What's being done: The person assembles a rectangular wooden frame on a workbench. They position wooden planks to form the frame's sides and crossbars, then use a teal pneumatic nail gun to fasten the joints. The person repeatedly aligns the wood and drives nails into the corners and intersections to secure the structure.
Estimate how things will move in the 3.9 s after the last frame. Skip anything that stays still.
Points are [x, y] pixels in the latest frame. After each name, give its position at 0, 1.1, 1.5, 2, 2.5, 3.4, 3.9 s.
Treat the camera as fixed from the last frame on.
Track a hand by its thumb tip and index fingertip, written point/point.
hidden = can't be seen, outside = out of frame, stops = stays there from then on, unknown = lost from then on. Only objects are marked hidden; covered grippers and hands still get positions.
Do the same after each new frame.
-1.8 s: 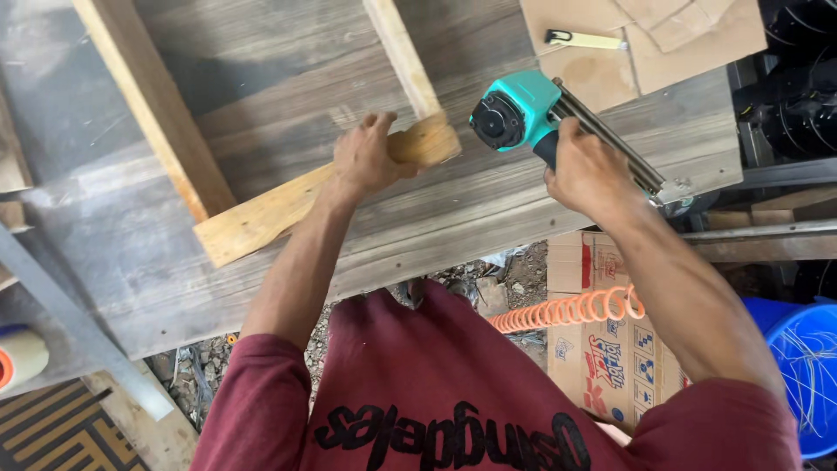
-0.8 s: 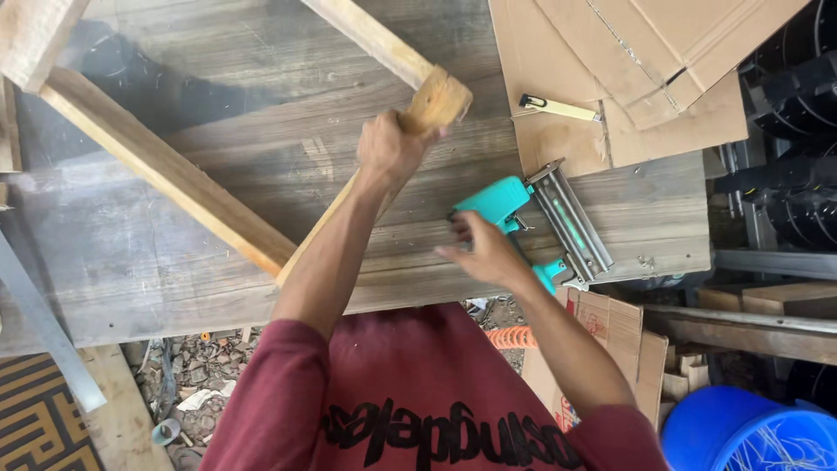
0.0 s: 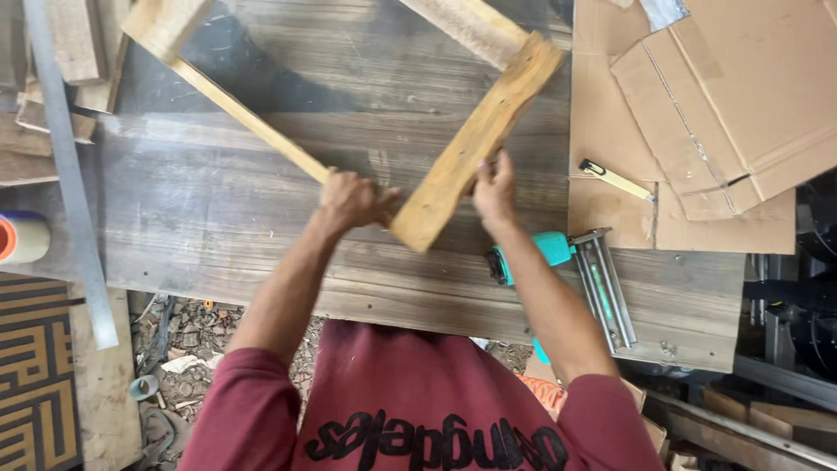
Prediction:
rectangular wooden frame: [347, 79] [375, 105] [347, 110] [343, 92] stops
wide weathered wooden plank: [76, 33] [76, 33] [76, 33] [76, 33] [76, 33] outside [267, 82]
left hand: [409, 202]/[372, 213] [404, 219]/[384, 199] [358, 221]/[333, 187] [121, 134]/[91, 127] [32, 70]/[2, 64] [2, 33]/[11, 30] [185, 123]/[187, 110]
right hand: [482, 157]/[501, 147] [485, 212]/[486, 191] [398, 221]/[406, 193] [154, 158]/[160, 125] [76, 61]/[111, 38] [101, 19]/[119, 21] [284, 152]/[296, 129]

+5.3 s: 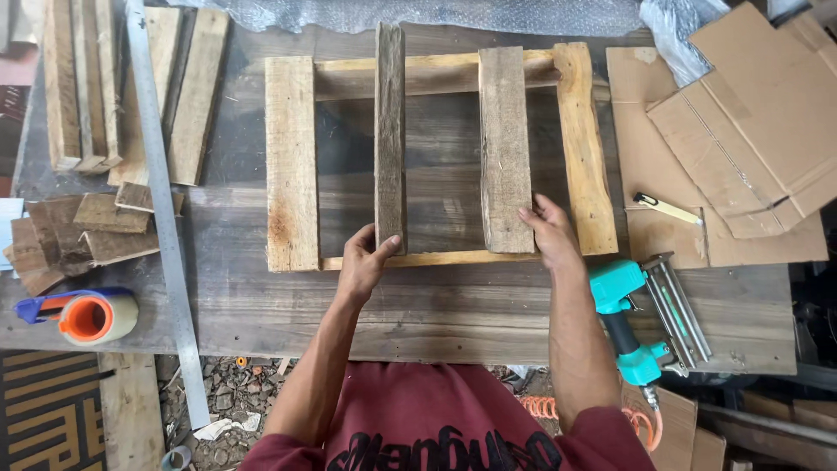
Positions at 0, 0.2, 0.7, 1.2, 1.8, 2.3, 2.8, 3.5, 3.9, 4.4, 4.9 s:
narrow dark wooden plank: [390, 137] [410, 145] [409, 150] [398, 152] [395, 153] stops
wide weathered wooden plank: [506, 149] [506, 149] [505, 146] [505, 146] [505, 146] [505, 146] [504, 147] [501, 148] [487, 158] [485, 151] [486, 148]
left hand: [401, 237]/[394, 224] [419, 232]/[402, 212] [425, 270]/[393, 217] [405, 271]/[390, 225] [399, 274]/[385, 216] [400, 273]/[383, 214] [413, 275]/[373, 202] [504, 268]/[486, 196] [491, 270]/[474, 204] [497, 269]/[477, 202] [501, 266]/[475, 200]
right hand: [511, 209]/[521, 188] [512, 210]/[526, 190] [426, 226]/[452, 190] [414, 217]/[421, 185] [413, 268]/[407, 219] [413, 267]/[404, 222] [490, 216]/[520, 183] [516, 261]/[519, 203] [504, 267]/[505, 213] [508, 261]/[509, 209] [505, 257]/[509, 207]

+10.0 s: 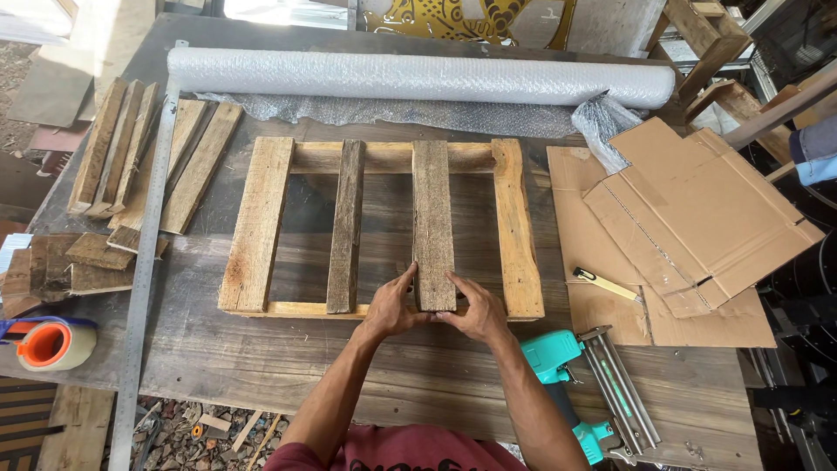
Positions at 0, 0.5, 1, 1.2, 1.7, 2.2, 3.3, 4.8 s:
left hand: [431, 322]/[414, 265] [430, 320]/[415, 265] [431, 321]/[416, 266] [431, 322]/[417, 266] [430, 322]/[416, 267] [437, 318]/[412, 259] [436, 160]/[431, 147] [432, 156]/[414, 147]
right hand: [439, 317]/[446, 272] [437, 317]/[444, 273] [437, 318]/[442, 274] [437, 318]/[443, 274] [438, 319]/[444, 275] [437, 319]/[445, 277] [448, 158]/[442, 145] [444, 154]/[446, 146]

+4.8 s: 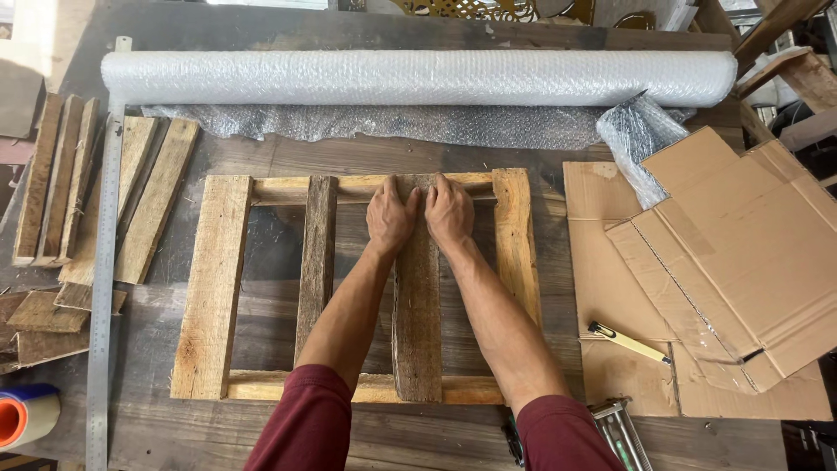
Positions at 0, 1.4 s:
left hand: [418, 191]/[396, 178] [390, 394]/[387, 388]
right hand: [433, 189]/[435, 177] [423, 387]/[434, 361]

